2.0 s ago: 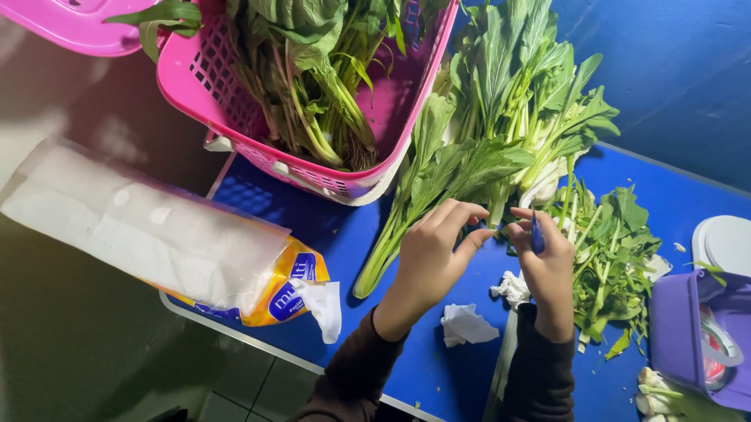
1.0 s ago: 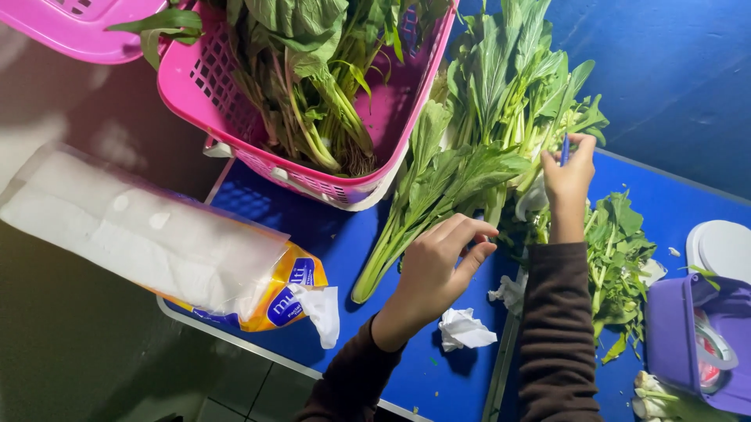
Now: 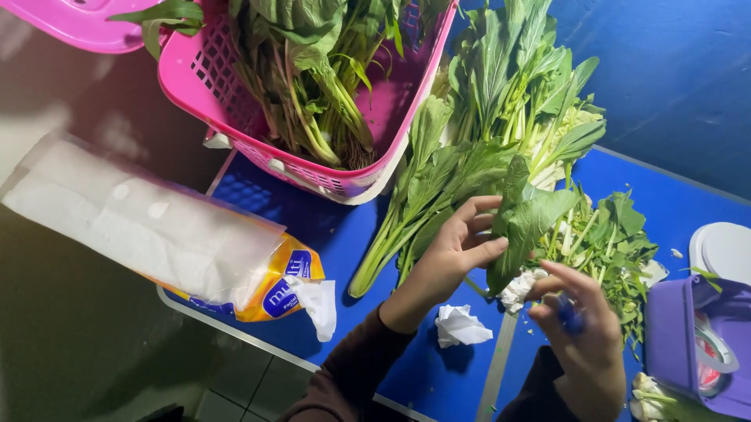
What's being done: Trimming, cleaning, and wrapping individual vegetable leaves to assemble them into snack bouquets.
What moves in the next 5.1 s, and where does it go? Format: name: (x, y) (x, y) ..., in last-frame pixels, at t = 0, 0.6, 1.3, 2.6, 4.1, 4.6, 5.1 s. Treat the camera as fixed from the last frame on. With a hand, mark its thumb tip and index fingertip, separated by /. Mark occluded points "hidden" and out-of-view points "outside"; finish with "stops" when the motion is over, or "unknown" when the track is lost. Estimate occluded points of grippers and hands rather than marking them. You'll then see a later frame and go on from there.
blue utility knife: (569, 314) (579, 283) (572, 279) (600, 290) (545, 281) (684, 135) (541, 212)
broad green leaf with stem: (524, 223) (526, 235) (518, 228) (539, 235) (522, 224) (657, 86) (581, 100)
left hand: (507, 241)/(509, 206) (515, 261)/(506, 246) (511, 262)/(523, 229) (507, 262)/(491, 227) (507, 243)/(494, 206) (481, 228)/(487, 215) (441, 210)/(447, 204)
right hand: (532, 313)/(545, 267) (548, 264)/(563, 239) (540, 254)/(545, 260) (553, 279)/(596, 255) (521, 261)/(524, 252) (662, 106)/(675, 115) (506, 213)/(510, 186)

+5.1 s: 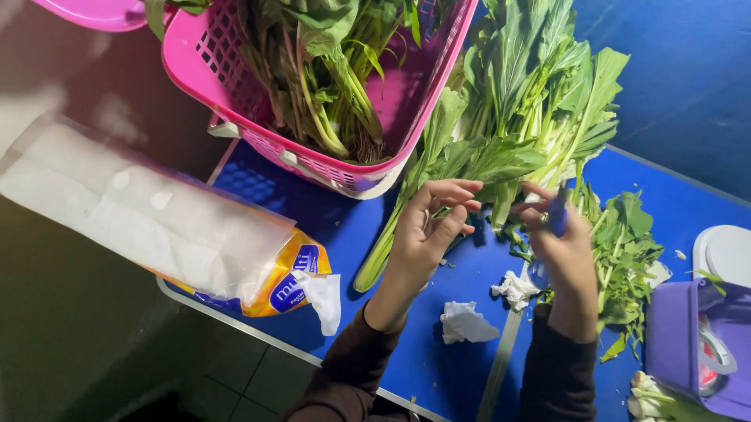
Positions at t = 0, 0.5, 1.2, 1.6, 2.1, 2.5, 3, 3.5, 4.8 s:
blue utility knife: (559, 211) (588, 251) (643, 324) (618, 286) (510, 270) (645, 289) (663, 301) (660, 304) (565, 276)
branched leafy green stalk: hidden hidden (548, 282) (524, 268) (464, 258) (483, 191) (478, 191) (463, 172) (462, 176)
long-stemmed green leaf: hidden hidden hidden hidden hidden (729, 195) (747, 224) (738, 220) (545, 196)
left hand: (464, 208)/(469, 202) (469, 210)/(474, 202) (521, 328)/(519, 285) (518, 265)/(516, 260) (503, 260)/(503, 248) (520, 220)/(479, 175) (523, 245)/(517, 232) (493, 218)/(499, 183) (501, 228)/(516, 188)
right hand: (523, 211)/(526, 183) (460, 229)/(466, 210) (613, 300)/(625, 306) (583, 278)/(605, 241) (486, 276)/(486, 272) (630, 261)/(653, 249) (658, 268)/(675, 251) (690, 273)/(703, 252) (537, 263)/(537, 244)

